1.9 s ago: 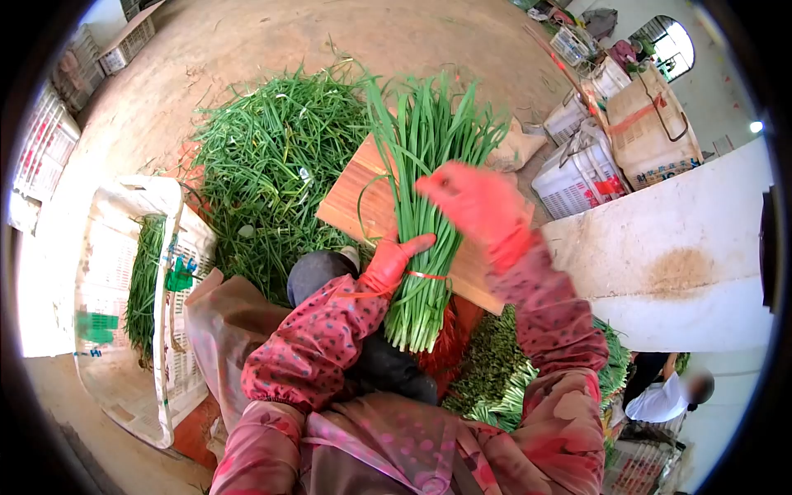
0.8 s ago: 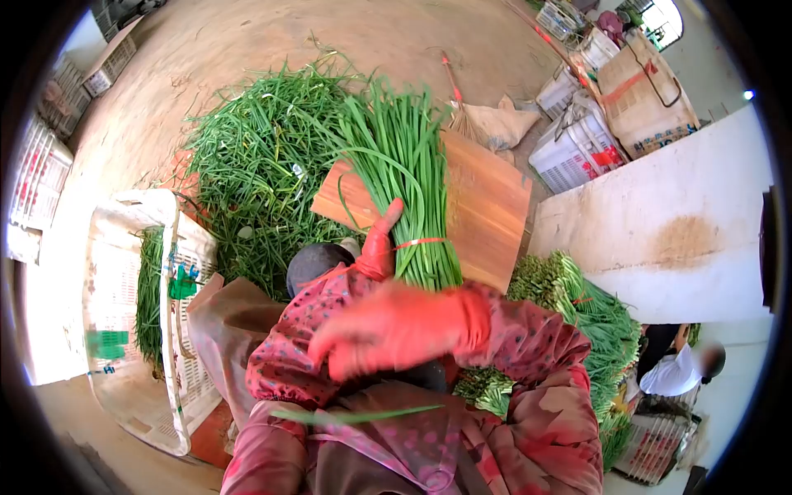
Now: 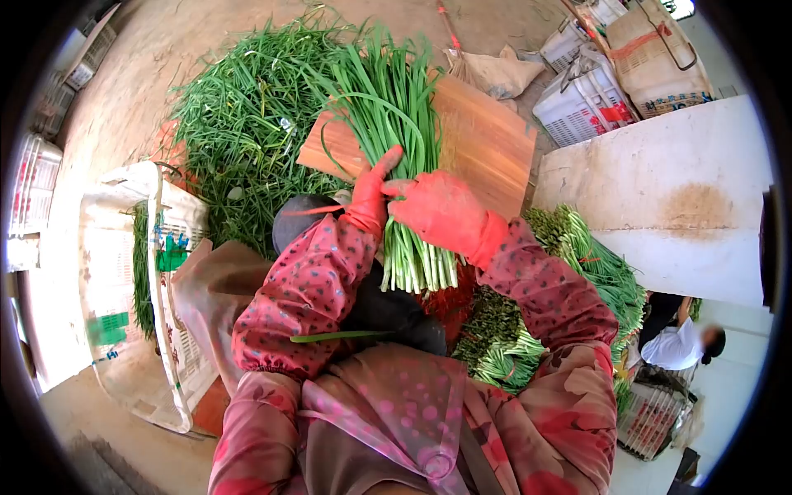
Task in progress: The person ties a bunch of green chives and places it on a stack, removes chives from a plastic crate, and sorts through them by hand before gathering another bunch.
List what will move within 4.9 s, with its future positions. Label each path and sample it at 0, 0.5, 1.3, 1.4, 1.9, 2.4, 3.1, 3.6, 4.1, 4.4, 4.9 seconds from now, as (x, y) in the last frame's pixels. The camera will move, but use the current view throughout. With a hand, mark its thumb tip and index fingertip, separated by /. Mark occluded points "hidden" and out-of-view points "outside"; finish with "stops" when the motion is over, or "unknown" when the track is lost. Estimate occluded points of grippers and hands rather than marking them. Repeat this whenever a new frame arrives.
tied bunch of green chives: (398, 161) (370, 153) (413, 146) (461, 164) (637, 381) (559, 373) (576, 287) (576, 287) hidden hidden hidden
red plastic tie: hidden hidden hidden hidden hidden hidden hidden (423, 237) (435, 211) hidden hidden
left hand: (389, 151)/(398, 149) (362, 140)/(363, 132) (388, 140)/(392, 124) (430, 162)/(428, 140) (603, 311)/(618, 259) (330, 153)/(337, 140) (360, 198)/(371, 176) (331, 205)/(336, 179) (214, 465)/(201, 462) outside (301, 448)/(310, 472)
right hand: (406, 218)/(393, 208) (466, 351)/(470, 349) (483, 299)/(498, 281) (485, 271)/(520, 242) (611, 390)/(610, 358) (536, 363)/(526, 364) (437, 279)/(437, 285) (464, 238)/(461, 230) (413, 167)/(406, 157) (429, 145)/(424, 131) (463, 143)/(463, 121)

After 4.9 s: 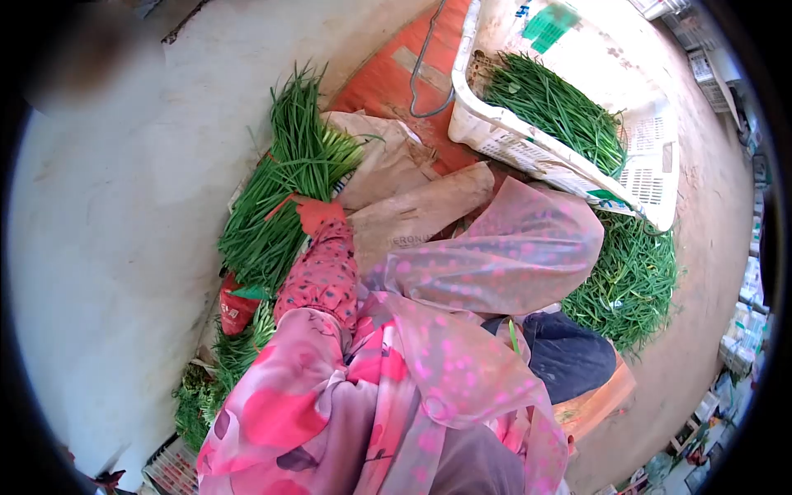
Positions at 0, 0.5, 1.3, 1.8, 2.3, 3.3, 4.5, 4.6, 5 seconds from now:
loose handful of green chives: (266, 223) (286, 192) (654, 314) (664, 374) (578, 301) (594, 290) (525, 332) (525, 336) (503, 292)
left hand: (330, 201)/(289, 198) (295, 217)/(316, 197) (617, 363)/(622, 350) (621, 376)/(632, 364) (572, 305)/(573, 303) (582, 315)/(580, 305) (507, 328)/(539, 318) (503, 337)/(532, 324) (472, 301)/(474, 290)
right hand: (561, 436)/(570, 436) (629, 370)/(642, 360) (572, 391)/(590, 360) (656, 365)/(667, 354) (584, 299)/(584, 289) (620, 339)/(621, 333) (566, 303)/(561, 272) (531, 311)/(510, 296) (574, 325)/(549, 322)

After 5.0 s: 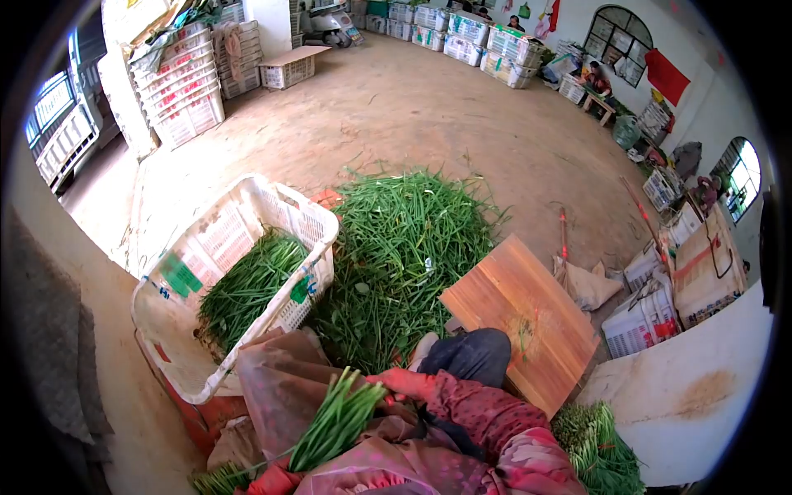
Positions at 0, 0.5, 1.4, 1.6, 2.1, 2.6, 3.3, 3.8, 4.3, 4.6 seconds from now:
loose handful of green chives: (324, 433) (313, 435) (277, 411) (276, 407) (283, 405) (286, 404) (295, 406) (319, 374) (391, 325) (394, 380)
left hand: (307, 466)/(310, 456) (305, 476)/(308, 467) (271, 447)/(274, 449) (276, 442)/(278, 443) (276, 442)/(272, 439) (281, 444)/(277, 443) (282, 446)/(277, 442) (310, 424)/(302, 391) (328, 356)/(340, 342) (332, 334)/(350, 340)
right hand: (368, 378)/(368, 395) (408, 321)/(405, 324) (341, 363)/(343, 367) (360, 340)/(360, 344) (319, 391)/(318, 390) (359, 333)/(362, 339) (384, 316)/(379, 322) (310, 390)/(301, 389) (401, 359)/(390, 356) (408, 416)/(397, 418)

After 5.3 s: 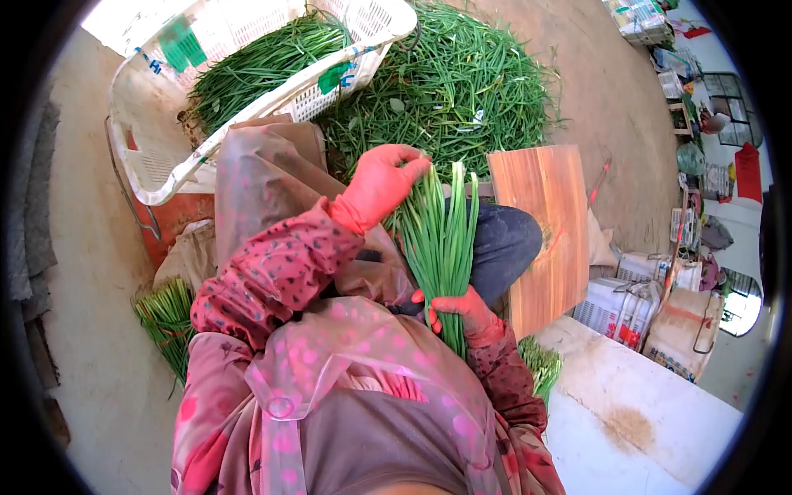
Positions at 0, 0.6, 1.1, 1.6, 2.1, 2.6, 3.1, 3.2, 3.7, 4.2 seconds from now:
loose handful of green chives: (442, 260) (454, 258) (452, 260) (462, 260) (463, 261) (496, 258) (483, 255) (479, 254) (481, 257) (471, 258)
left hand: (422, 162)/(419, 157) (413, 158)/(425, 149) (418, 199)/(418, 195) (421, 161)/(404, 163) (441, 222)/(428, 240) (335, 143)/(327, 141) (466, 203)/(478, 184) (461, 198)/(469, 186) (447, 181)/(448, 177) (456, 205)/(474, 204)
right hand: (437, 303)/(421, 296) (445, 302)/(431, 291) (443, 301)/(428, 293) (452, 302)/(436, 294) (448, 297)/(435, 288) (477, 293)/(461, 279) (466, 296)/(448, 282) (463, 295)/(445, 282) (470, 296)/(448, 277) (488, 280)/(442, 265)

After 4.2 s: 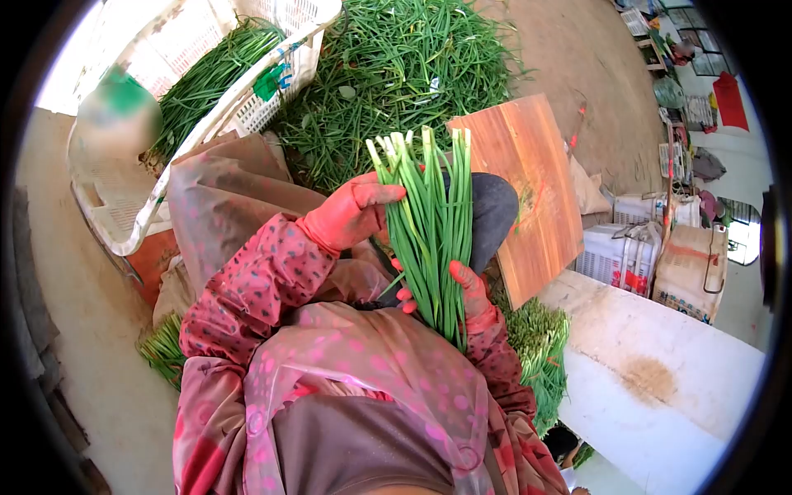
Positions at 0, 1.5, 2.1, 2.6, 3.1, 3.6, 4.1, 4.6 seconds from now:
loose handful of green chives: (433, 241) (449, 252) (453, 247) (449, 247) (447, 254) (461, 255) (453, 258) (452, 258)
left hand: (401, 189)/(426, 182) (269, 67)/(260, 66) (440, 225)/(405, 217) (429, 210)/(423, 220) (404, 158)/(418, 186) (386, 135)/(366, 129) (439, 209)/(434, 218) (388, 138)/(400, 145)
right hand: (457, 262)/(408, 252) (464, 278)/(435, 265) (450, 276)/(435, 264) (436, 280)/(429, 264) (443, 285)/(436, 274) (454, 289)/(447, 278) (442, 286)/(439, 274) (445, 292)/(440, 281)

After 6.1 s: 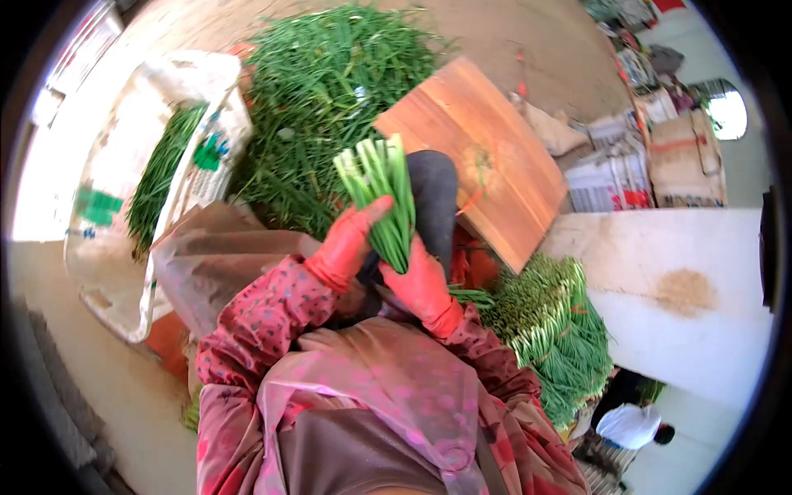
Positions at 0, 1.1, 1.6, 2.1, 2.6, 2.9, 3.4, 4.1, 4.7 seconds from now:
red plastic tie: (470, 202) (470, 202) (470, 202) (470, 202) (470, 202) (470, 202) (470, 202) (470, 202) (478, 177)
loose handful of green chives: (391, 229) (457, 230) (494, 172) (494, 176) (493, 174) (498, 163) (506, 184) (527, 178) (503, 182)
left hand: (380, 198)/(400, 190) (333, 165)/(333, 169) (208, 198)/(199, 190) (140, 224)/(140, 224) (140, 229)/(141, 232) (143, 227)/(142, 236) (144, 220)/(148, 222) (138, 213)/(138, 212) (466, 211)/(476, 190)
right hand: (381, 266)/(407, 221) (461, 263)/(479, 225) (500, 183)/(509, 162) (492, 192)/(509, 169) (487, 193)/(505, 170) (501, 182)/(508, 174) (506, 160)/(510, 164) (522, 167)/(522, 166) (506, 168)/(504, 166)

